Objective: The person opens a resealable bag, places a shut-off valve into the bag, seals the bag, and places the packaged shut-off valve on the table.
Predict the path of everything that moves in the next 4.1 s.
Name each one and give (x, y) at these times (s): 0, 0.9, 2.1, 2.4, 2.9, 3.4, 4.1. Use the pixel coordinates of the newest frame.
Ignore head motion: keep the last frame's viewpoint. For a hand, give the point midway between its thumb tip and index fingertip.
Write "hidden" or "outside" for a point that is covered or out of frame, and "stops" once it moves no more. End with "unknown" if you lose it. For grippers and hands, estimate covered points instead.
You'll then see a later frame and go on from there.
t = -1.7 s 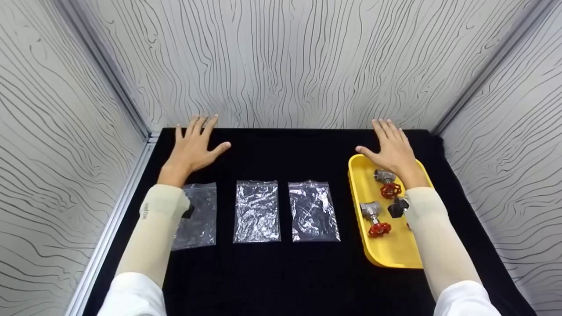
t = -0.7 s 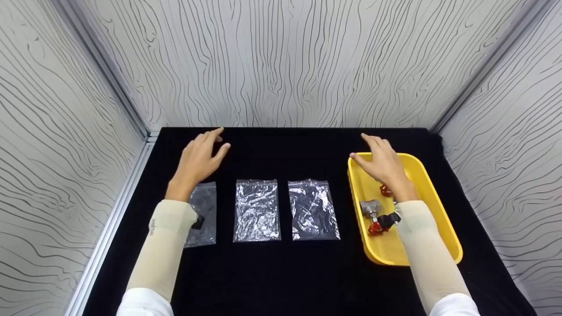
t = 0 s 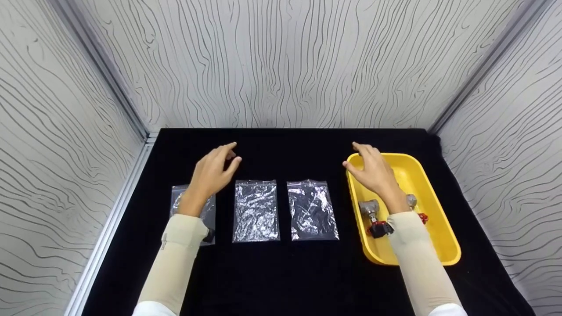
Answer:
left hand: (245, 158) (257, 173) (269, 187) (272, 191) (278, 196) (286, 203) (290, 210)
right hand: (355, 160) (348, 174) (338, 189) (337, 193) (335, 196) (333, 199) (333, 203)

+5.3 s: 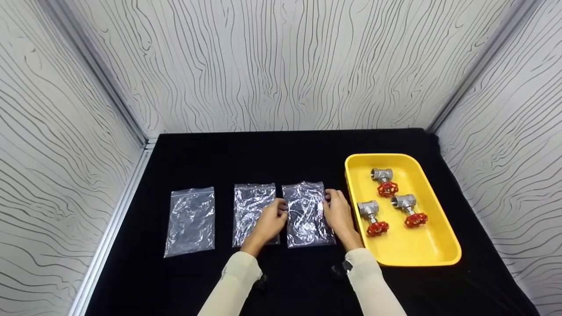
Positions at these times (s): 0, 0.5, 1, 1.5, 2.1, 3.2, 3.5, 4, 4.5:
clear resealable plastic bag: (306, 215) (306, 215) (303, 215) (298, 210) (296, 205) (290, 208) stops
left hand: (293, 215) (290, 209) (290, 210) (285, 205) (282, 198) (284, 194) (285, 195) stops
right hand: (332, 203) (331, 203) (328, 203) (325, 200) (323, 194) (317, 194) (314, 198) (311, 200) (310, 204)

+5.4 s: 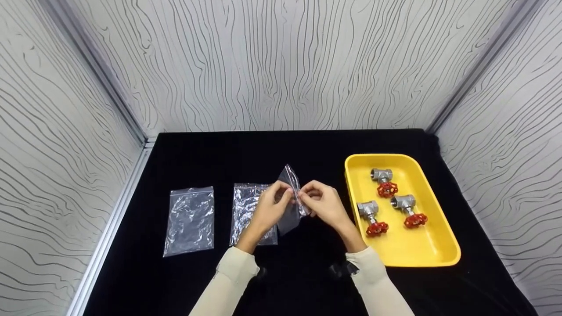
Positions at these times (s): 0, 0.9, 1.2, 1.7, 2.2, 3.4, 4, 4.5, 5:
left hand: (299, 198) (295, 203) (294, 202) (296, 203) (290, 201) (282, 200) (296, 203) (296, 207) (297, 199)
right hand: (306, 202) (303, 206) (311, 202) (309, 199) (316, 198) stops

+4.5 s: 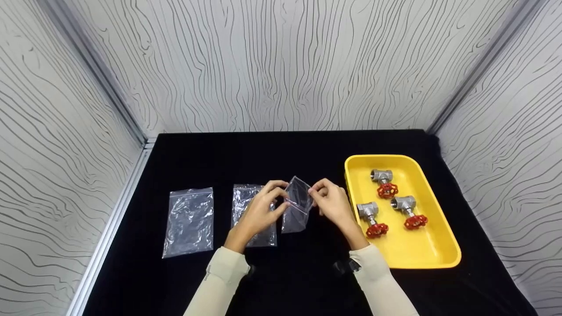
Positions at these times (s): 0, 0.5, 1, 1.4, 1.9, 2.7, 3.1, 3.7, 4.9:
right hand: (318, 198) (317, 197) (318, 194) (330, 185) (343, 179) (362, 182) (368, 186) (373, 192) (370, 215)

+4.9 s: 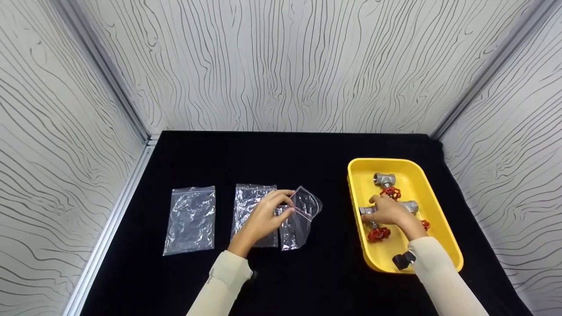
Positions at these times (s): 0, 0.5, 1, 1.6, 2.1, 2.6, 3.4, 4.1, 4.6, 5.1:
metal shut-off valve with red handwheel: (374, 224) (373, 223) (373, 223) (375, 222) (376, 221) (377, 217) (377, 213) (378, 210) (379, 208) (376, 205)
right hand: (372, 218) (372, 222) (374, 225) (376, 223) (378, 224) (374, 222) (376, 221) (376, 216) (376, 210) (372, 206)

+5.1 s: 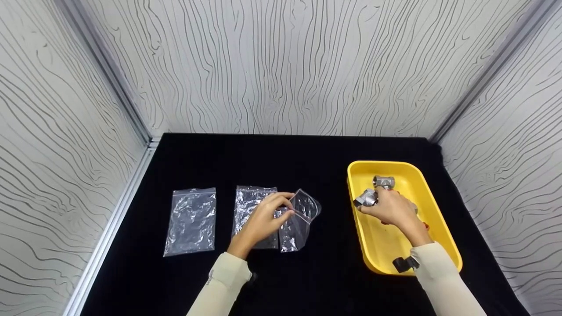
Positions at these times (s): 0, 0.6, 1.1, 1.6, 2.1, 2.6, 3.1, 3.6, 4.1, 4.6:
metal shut-off valve with red handwheel: (375, 206) (371, 203) (366, 202) (362, 201) (355, 200) (348, 202) (341, 202) (334, 205) (326, 210) (321, 213)
right hand: (372, 208) (366, 206) (364, 207) (358, 204) (352, 207) (345, 210) (336, 210) (329, 215) (322, 219) (319, 223)

